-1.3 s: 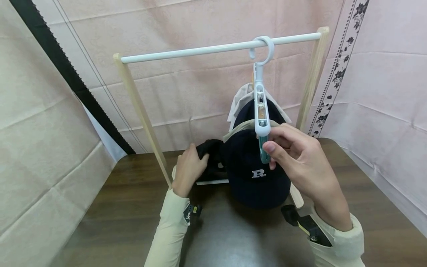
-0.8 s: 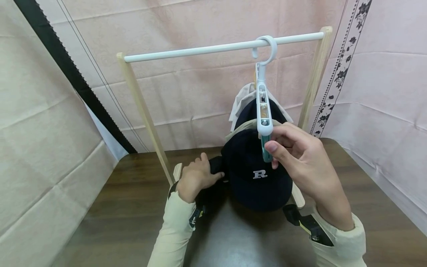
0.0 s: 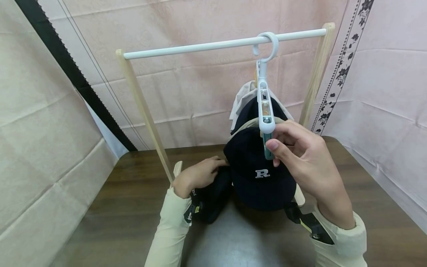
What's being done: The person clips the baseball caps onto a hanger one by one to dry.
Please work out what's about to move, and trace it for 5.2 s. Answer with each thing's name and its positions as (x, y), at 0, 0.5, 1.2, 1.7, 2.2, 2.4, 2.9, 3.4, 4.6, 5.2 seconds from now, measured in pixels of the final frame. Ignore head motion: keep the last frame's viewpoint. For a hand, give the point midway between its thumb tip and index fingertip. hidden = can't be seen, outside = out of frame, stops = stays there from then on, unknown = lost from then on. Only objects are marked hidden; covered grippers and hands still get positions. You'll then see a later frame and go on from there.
black baseball cap with white lettering: (213, 196) (210, 197) (210, 189) (217, 188) (222, 193) (225, 197) (227, 199) (242, 197) (258, 197) (259, 198)
left hand: (224, 167) (231, 171) (215, 159) (219, 159) (225, 165) (233, 168) (237, 168) (242, 163) (251, 159) (248, 159)

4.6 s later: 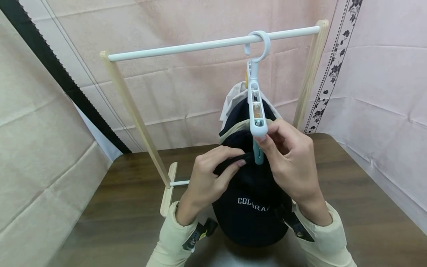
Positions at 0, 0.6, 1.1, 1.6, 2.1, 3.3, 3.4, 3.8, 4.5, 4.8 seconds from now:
black baseball cap with white lettering: (251, 199) (252, 199) (230, 196) (197, 188) (177, 184) (176, 175) (173, 171) (166, 155) (173, 154) (174, 152)
light blue clip hanger with caps: (256, 101) (254, 100) (246, 91) (237, 89) (225, 91) (219, 92) (218, 92) (219, 91) (223, 92) (223, 92)
left hand: (243, 160) (240, 160) (205, 150) (165, 142) (145, 137) (155, 133) (152, 134) (146, 132) (159, 131) (163, 134)
right hand: (255, 136) (249, 140) (269, 123) (277, 121) (273, 120) (258, 136) (258, 135) (279, 121) (291, 125) (293, 126)

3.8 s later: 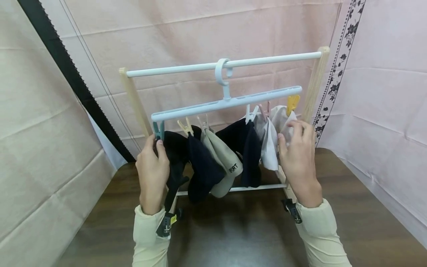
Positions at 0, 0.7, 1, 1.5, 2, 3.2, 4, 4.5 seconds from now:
black baseball cap with white lettering: (175, 159) (182, 159) (182, 158) (180, 156) (179, 158) (183, 144) (187, 137) hidden
light blue clip hanger with caps: (227, 102) (231, 103) (231, 103) (232, 103) (229, 103) (235, 99) (235, 91) hidden
wooden drying rack with white rails: (220, 65) (220, 65) (220, 65) (220, 65) (223, 64) (229, 61) (229, 57) hidden
left hand: (158, 137) (170, 137) (173, 141) (168, 137) (151, 133) (160, 134) (166, 123) unknown
right hand: (282, 131) (292, 135) (295, 136) (295, 131) (300, 125) (300, 120) (288, 113) unknown

